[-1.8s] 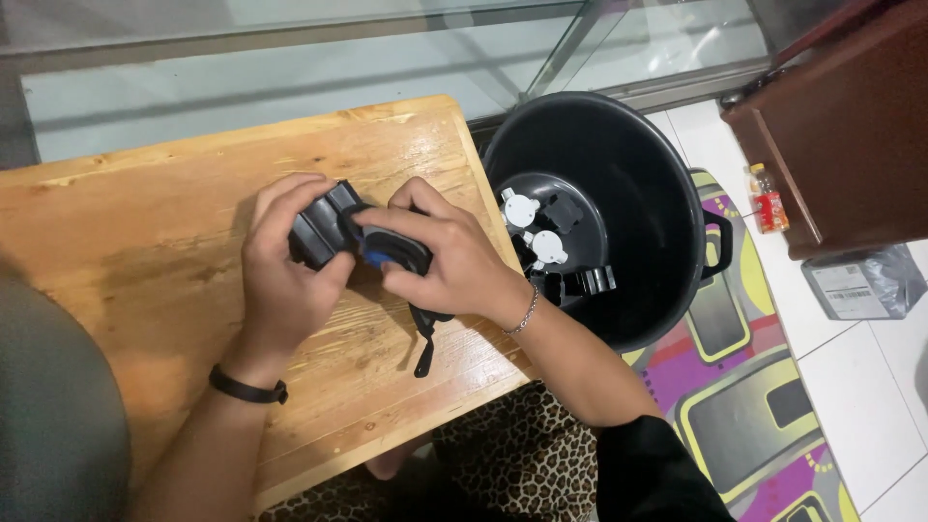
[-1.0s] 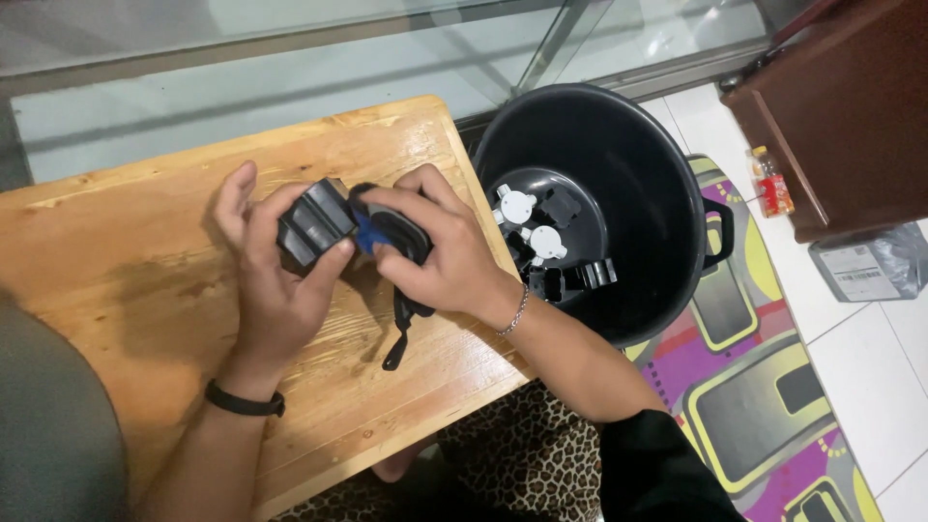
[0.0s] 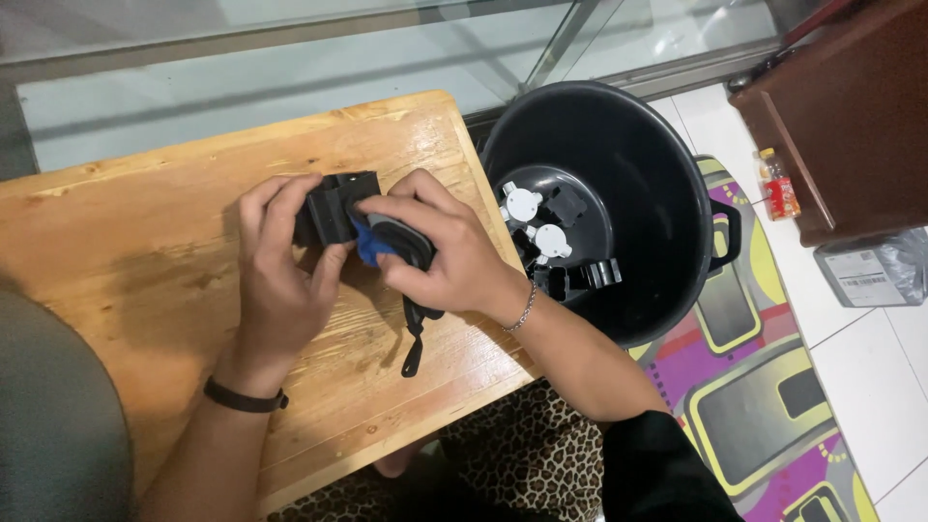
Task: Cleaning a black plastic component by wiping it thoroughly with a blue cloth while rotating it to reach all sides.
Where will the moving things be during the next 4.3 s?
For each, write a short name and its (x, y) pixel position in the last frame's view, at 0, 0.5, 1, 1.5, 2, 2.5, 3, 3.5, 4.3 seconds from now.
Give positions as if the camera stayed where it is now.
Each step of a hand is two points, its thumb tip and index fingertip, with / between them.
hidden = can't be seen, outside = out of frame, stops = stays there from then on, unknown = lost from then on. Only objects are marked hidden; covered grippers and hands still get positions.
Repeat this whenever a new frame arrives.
blue and gray cloth with black loop: (397, 248) (394, 250) (382, 265) (392, 242) (392, 240) (388, 254) (401, 239) (381, 260) (390, 265)
left hand: (349, 234)/(316, 175) (334, 236)/(321, 186) (338, 237)/(324, 199) (350, 238)/(332, 210) (353, 252)/(323, 214) (337, 243)/(323, 201) (346, 233)/(330, 174) (338, 240)/(321, 168) (344, 231)/(326, 168)
right hand: (382, 254)/(361, 207) (379, 255)/(362, 206) (367, 269)/(341, 221) (379, 255)/(360, 193) (382, 253)/(363, 192) (380, 268)/(347, 215) (391, 250)/(363, 196) (378, 276)/(350, 223) (382, 283)/(366, 233)

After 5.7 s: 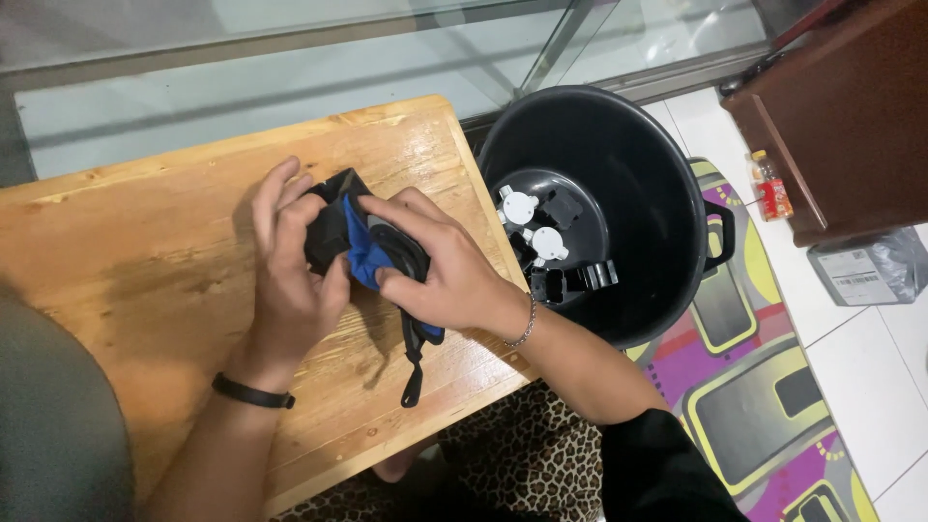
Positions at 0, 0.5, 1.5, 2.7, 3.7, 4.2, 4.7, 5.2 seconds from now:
left hand: (345, 250)/(328, 208) (340, 241)/(311, 189) (342, 230)/(294, 191) (346, 251)/(329, 192) (346, 244)/(323, 186) (355, 244)/(334, 193) (350, 228)/(303, 180) (361, 247)/(331, 184)
right hand: (381, 276)/(356, 202) (377, 272)/(347, 218) (387, 252)/(362, 197) (382, 269)/(353, 222) (390, 270)/(356, 219) (388, 268)/(356, 195) (383, 278)/(361, 232) (377, 272)/(355, 226)

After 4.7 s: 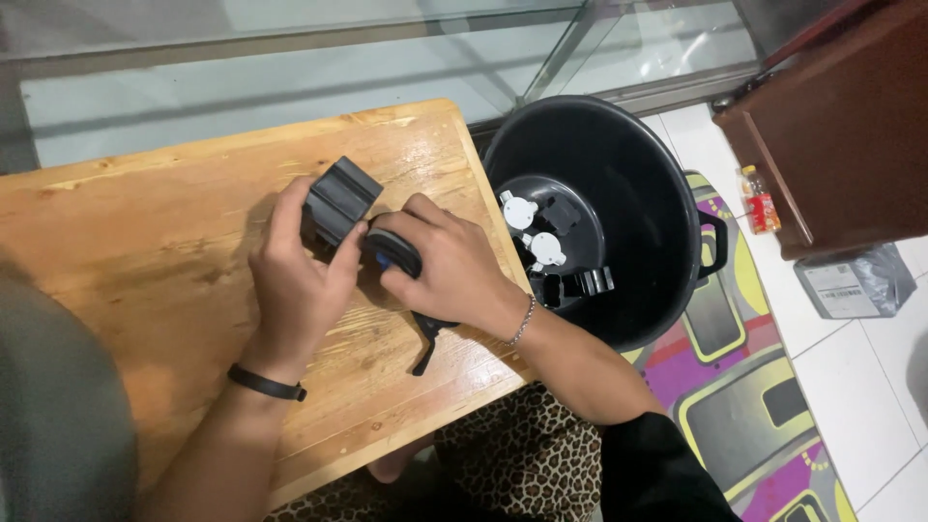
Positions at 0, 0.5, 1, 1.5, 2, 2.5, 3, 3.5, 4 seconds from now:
black plastic component: (341, 202) (358, 211) (350, 211) (344, 212) (341, 208) (343, 211) (349, 204) stops
blue and gray cloth with black loop: (394, 255) (401, 254) (411, 231) (407, 248) (400, 254) (399, 268) (419, 223) (395, 256) (403, 255)
left hand: (360, 226)/(318, 177) (370, 245)/(345, 182) (368, 241)/(339, 179) (363, 238)/(339, 189) (351, 235)/(328, 190) (362, 232)/(345, 195) (367, 226)/(326, 177) (365, 228)/(339, 169) (363, 234)/(342, 180)
right hand: (390, 275)/(370, 230) (387, 269)/(367, 223) (397, 235)/(386, 188) (398, 264)/(371, 210) (395, 276)/(366, 205) (391, 281)/(365, 196) (404, 235)/(398, 164) (391, 274)/(358, 229) (397, 268)/(371, 199)

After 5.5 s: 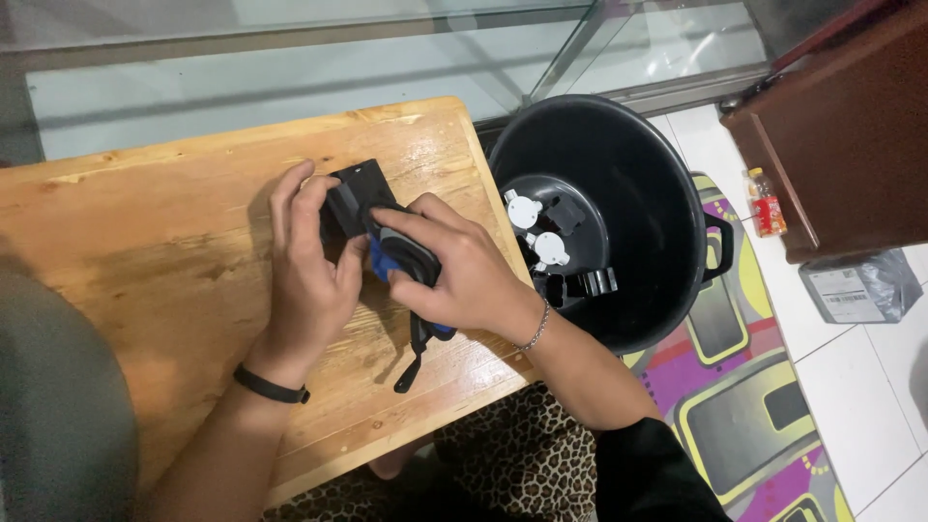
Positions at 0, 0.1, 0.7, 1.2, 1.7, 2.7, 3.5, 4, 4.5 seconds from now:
black plastic component: (358, 200) (359, 200) (348, 200) (345, 210) (348, 210) (355, 207) (343, 205) (346, 212) (337, 212)
blue and gray cloth with black loop: (403, 260) (404, 258) (411, 245) (410, 240) (402, 259) (401, 257) (398, 257) (422, 232) (410, 249)
left hand: (362, 233)/(335, 180) (364, 234)/(338, 183) (362, 228)/(330, 205) (369, 244)/(333, 189) (341, 233)/(318, 213) (338, 217)/(329, 214) (329, 215)/(320, 216) (340, 224)/(318, 221) (353, 219)/(310, 174)
right hand: (394, 271)/(372, 213) (392, 273)/(372, 210) (401, 259)/(383, 200) (404, 260)/(382, 193) (398, 276)/(366, 220) (396, 274)/(374, 217) (395, 274)/(367, 220) (411, 244)/(393, 186) (398, 262)/(368, 215)

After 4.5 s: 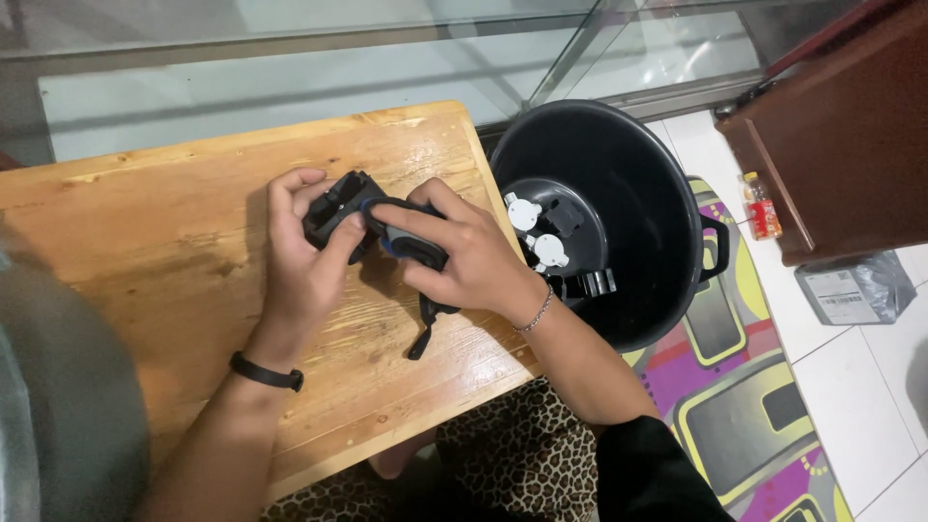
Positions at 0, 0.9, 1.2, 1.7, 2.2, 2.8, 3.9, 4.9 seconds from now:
black plastic component: (344, 212) (369, 203) (357, 199) (358, 200) (357, 198) (363, 204) (361, 218) (375, 237)
blue and gray cloth with black loop: (415, 246) (431, 231) (420, 239) (418, 243) (422, 234) (419, 240) (409, 243) (407, 271)
left hand: (359, 219)/(318, 175) (389, 234)/(326, 161) (393, 238)/(324, 165) (395, 241)/(330, 169) (394, 239)/(329, 169) (380, 243)/(353, 169) (376, 249)/(344, 187) (378, 262)/(387, 198)
right hand: (403, 259)/(375, 214) (422, 236)/(398, 188) (417, 250)/(389, 202) (412, 260)/(384, 210) (419, 251)/(395, 199) (412, 256)/(390, 206) (408, 261)/(381, 207) (407, 295)/(389, 262)

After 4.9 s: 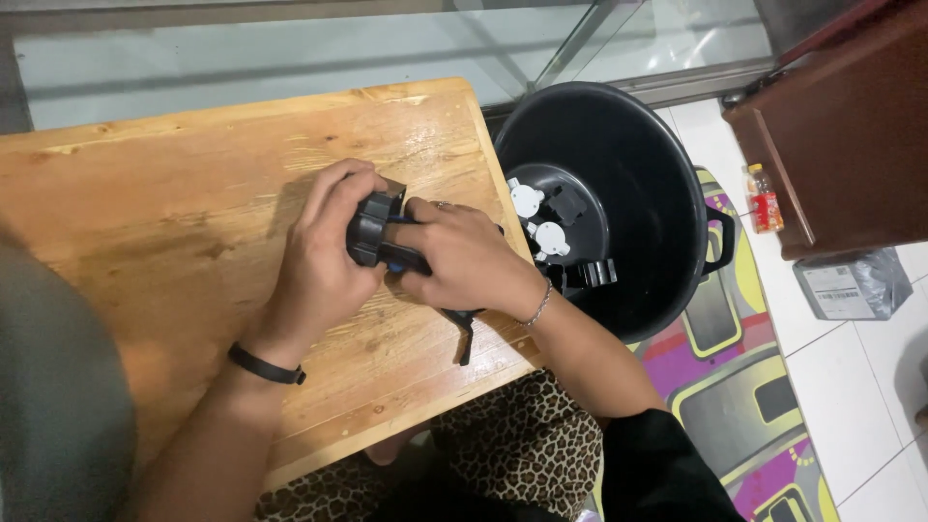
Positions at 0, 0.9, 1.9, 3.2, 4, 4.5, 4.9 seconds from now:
black plastic component: (373, 222) (367, 210) (358, 206) (376, 202) (383, 202) (365, 192) (365, 193)
blue and gray cloth with black loop: (406, 258) (403, 247) (404, 242) (403, 247) (402, 250) (392, 249) (381, 262)
left hand: (376, 248)/(386, 181) (377, 241)/(371, 172) (371, 239)/(355, 166) (365, 251)/(366, 165) (365, 248)/(387, 186) (353, 222)/(356, 172) (347, 232)/(351, 173)
right hand: (406, 283)/(388, 248) (408, 269)/(373, 229) (399, 259)/(368, 201) (405, 269)/(395, 221) (409, 275)/(402, 224) (398, 279)/(363, 219) (385, 285)/(354, 232)

